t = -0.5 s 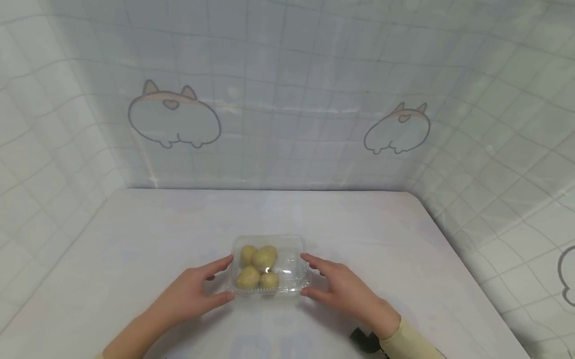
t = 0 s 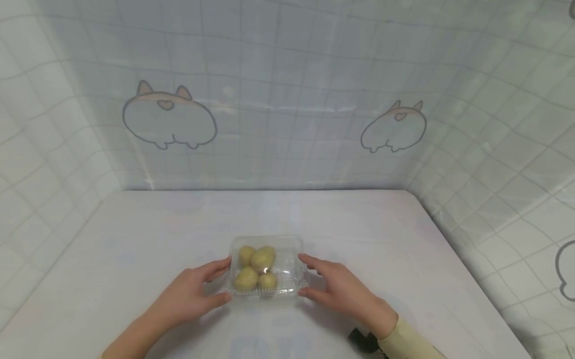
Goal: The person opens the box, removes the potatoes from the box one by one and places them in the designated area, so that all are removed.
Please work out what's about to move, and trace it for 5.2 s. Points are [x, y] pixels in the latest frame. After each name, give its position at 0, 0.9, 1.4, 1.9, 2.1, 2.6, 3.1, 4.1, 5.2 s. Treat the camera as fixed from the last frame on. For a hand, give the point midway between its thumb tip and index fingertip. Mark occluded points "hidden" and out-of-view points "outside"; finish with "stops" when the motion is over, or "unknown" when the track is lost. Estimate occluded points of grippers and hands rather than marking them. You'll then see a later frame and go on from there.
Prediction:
clear plastic clamshell box: [265, 265] [267, 265] [268, 265] [269, 265] [270, 265] [271, 265] [270, 259] [267, 246] [271, 247]
left hand: [222, 280] [223, 275] [223, 277] [222, 272] [222, 268] [223, 253] [223, 237] [223, 232] [222, 249]
right hand: [292, 277] [292, 277] [295, 273] [298, 269] [299, 265] [300, 254] [301, 235] [295, 227] [300, 236]

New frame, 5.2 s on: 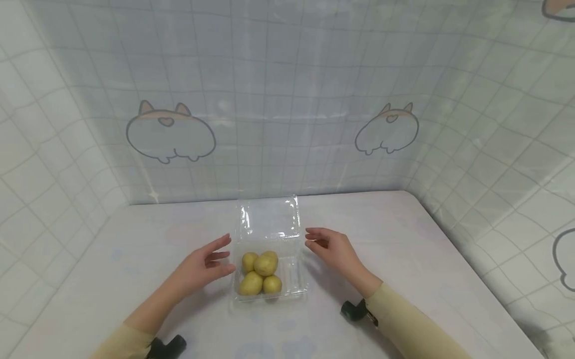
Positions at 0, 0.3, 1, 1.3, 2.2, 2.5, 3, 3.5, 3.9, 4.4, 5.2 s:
small yellow potato: [265, 264] [265, 264] [265, 264] [265, 264] [264, 266] [265, 266] [268, 258] [282, 248] [293, 241] [314, 233] [334, 234]
left hand: [223, 254] [224, 269] [225, 276] stops
right hand: [298, 239] [298, 243] [275, 253] [265, 263] [254, 269] [252, 269] [255, 263] [267, 253] [280, 246] [301, 237] [323, 236]

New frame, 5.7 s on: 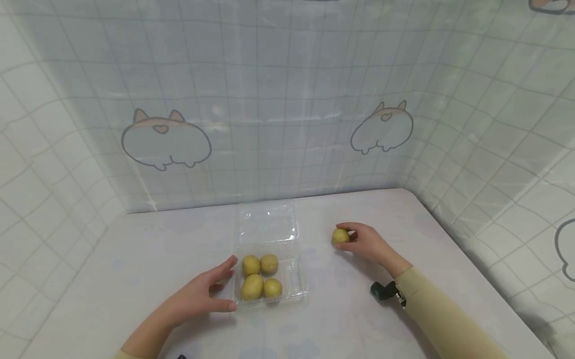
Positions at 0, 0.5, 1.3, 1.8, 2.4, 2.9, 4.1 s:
right hand: [329, 238] [330, 237] [331, 237] [330, 238] [331, 233] [313, 236] [268, 272]

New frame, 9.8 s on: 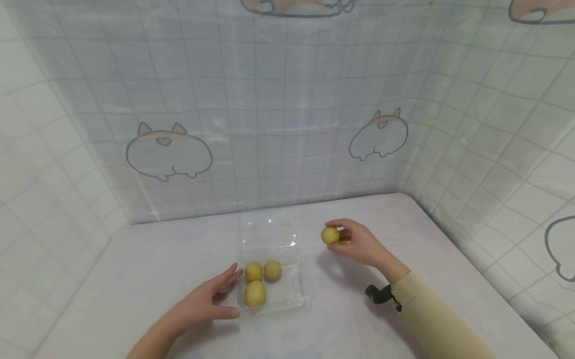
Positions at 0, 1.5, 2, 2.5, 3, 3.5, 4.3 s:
small yellow potato: [330, 235] [363, 232] [367, 233] [367, 238] stops
right hand: [320, 240] [355, 234] [359, 235] stops

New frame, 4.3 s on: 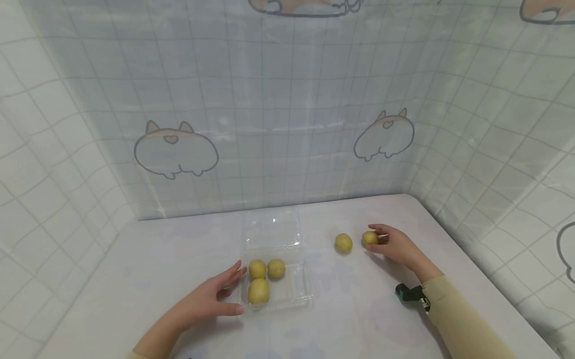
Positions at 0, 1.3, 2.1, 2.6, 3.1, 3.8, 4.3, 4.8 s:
right hand: [362, 238] [331, 229] [298, 245] [285, 256] [279, 263] [266, 272] [267, 276] [266, 281]

